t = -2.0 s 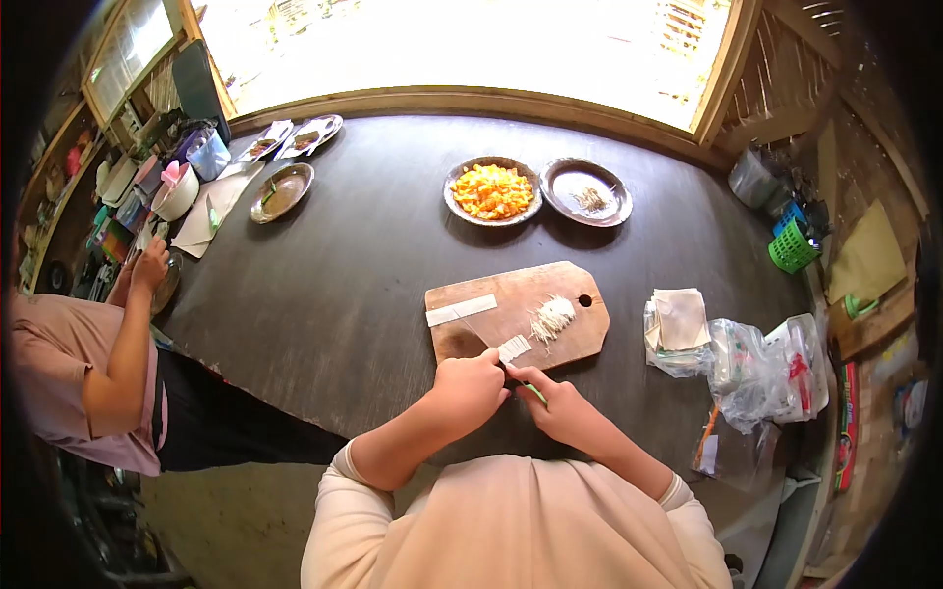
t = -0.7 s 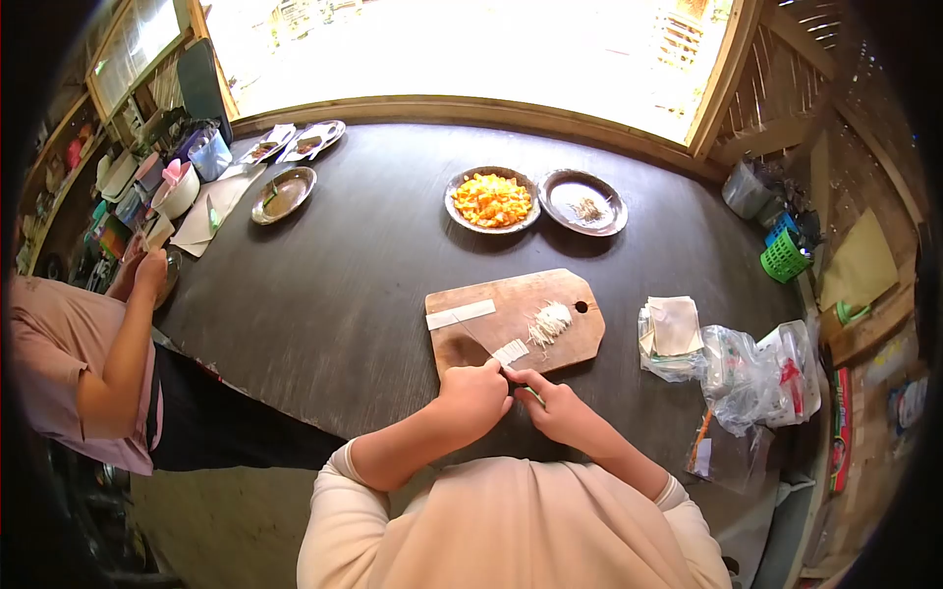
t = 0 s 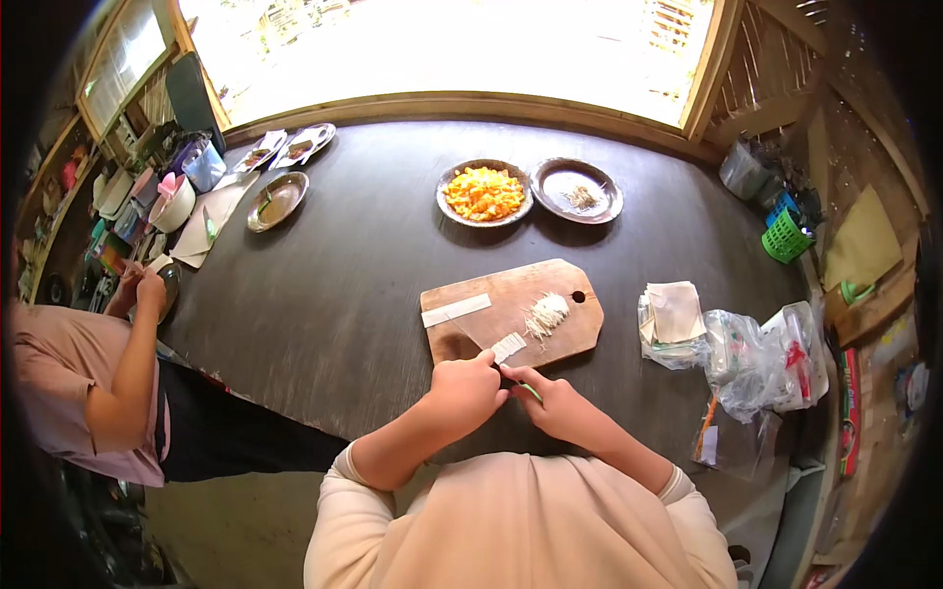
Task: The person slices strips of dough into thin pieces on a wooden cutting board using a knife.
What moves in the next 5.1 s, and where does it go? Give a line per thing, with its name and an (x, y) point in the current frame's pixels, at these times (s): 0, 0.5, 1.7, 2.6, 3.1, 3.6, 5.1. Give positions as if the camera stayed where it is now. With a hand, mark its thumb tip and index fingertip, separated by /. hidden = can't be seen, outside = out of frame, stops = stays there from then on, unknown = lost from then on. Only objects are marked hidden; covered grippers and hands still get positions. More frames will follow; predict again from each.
green-handled knife: (504, 371) (504, 370) (533, 360) (548, 343) (535, 355) (529, 362) (516, 358)
left hand: (505, 392)/(485, 384) (495, 380)/(485, 377) (491, 348)/(492, 343) (510, 347)/(508, 341) (506, 358)/(507, 346) (511, 367)/(501, 351) (510, 380)/(501, 357)
right hand: (517, 390)/(506, 366) (522, 391)/(508, 368) (541, 377)/(531, 353) (557, 361)/(548, 336) (545, 374)/(534, 350) (539, 376)/(533, 349) (531, 390)/(523, 366)

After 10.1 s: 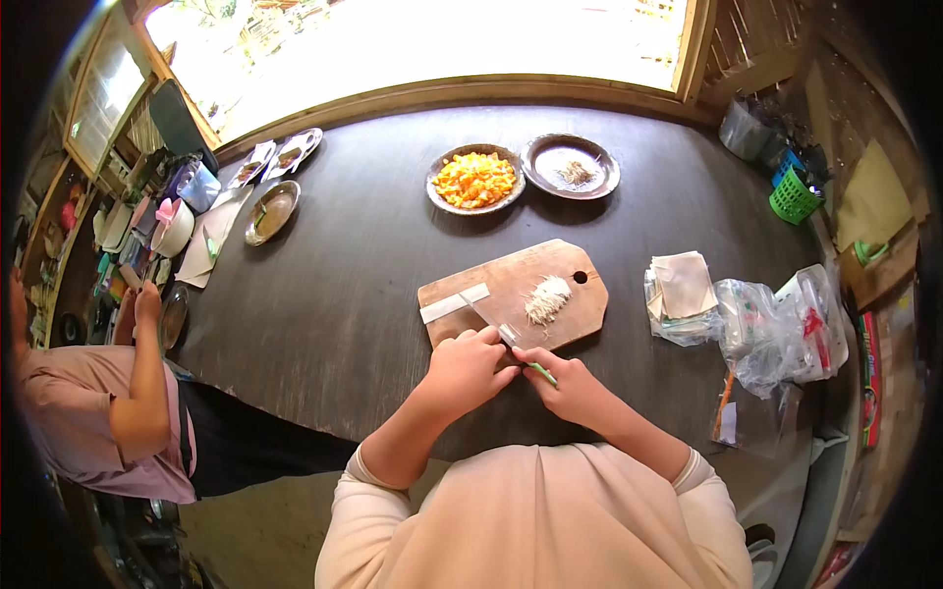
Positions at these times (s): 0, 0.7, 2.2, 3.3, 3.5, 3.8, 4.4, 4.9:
green-handled knife: (510, 346) (515, 350) (512, 347) (549, 331) (537, 351) (548, 336) stops
white dough strip: (454, 302) (454, 302) (454, 302) (467, 299) (467, 302) (468, 300) (476, 312) (492, 320)
left hand: (514, 367)/(499, 359) (515, 366)/(498, 359) (513, 367)/(497, 356) (459, 302)/(460, 295) (462, 307)/(463, 296) (463, 306)/(461, 296) (474, 319)/(474, 304) (488, 327)/(491, 316)
right hand: (529, 370)/(520, 352) (531, 373)/(521, 355) (531, 369)/(521, 351) (560, 352)/(554, 328) (550, 366)/(541, 343) (557, 353)/(552, 330) stops

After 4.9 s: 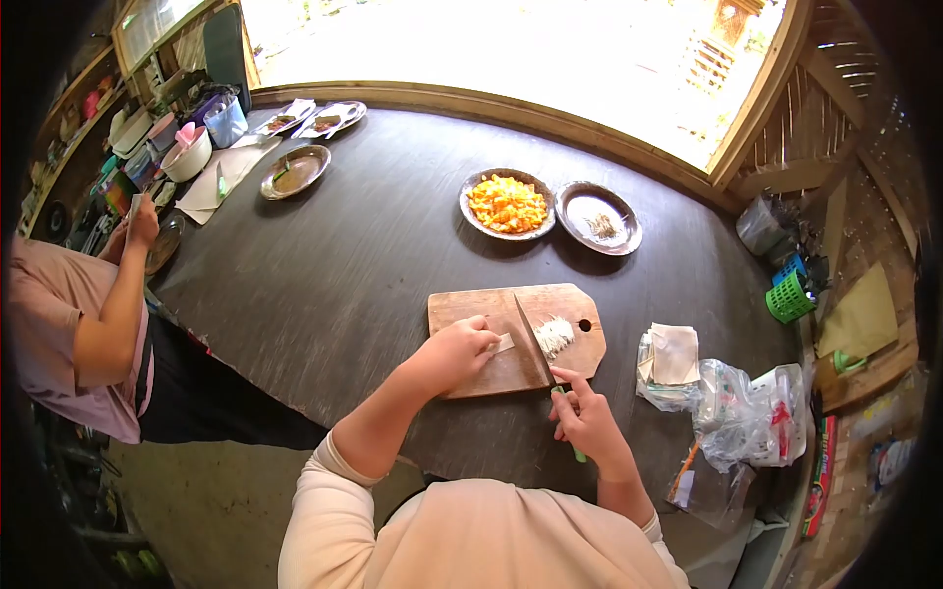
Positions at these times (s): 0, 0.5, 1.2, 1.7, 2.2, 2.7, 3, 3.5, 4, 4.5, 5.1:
green-handled knife: (547, 370) (537, 377) (531, 374) (532, 374) (533, 374) (530, 373) stops
left hand: (493, 351)/(497, 341) (505, 368)/(517, 357) (499, 373)/(512, 360) stops
right hand: (553, 394)/(553, 368) (546, 403)/(544, 376) (541, 404)/(539, 376) (539, 404)/(537, 380) (541, 402)/(536, 380) (539, 404)/(536, 379) (535, 390)/(531, 368) stops

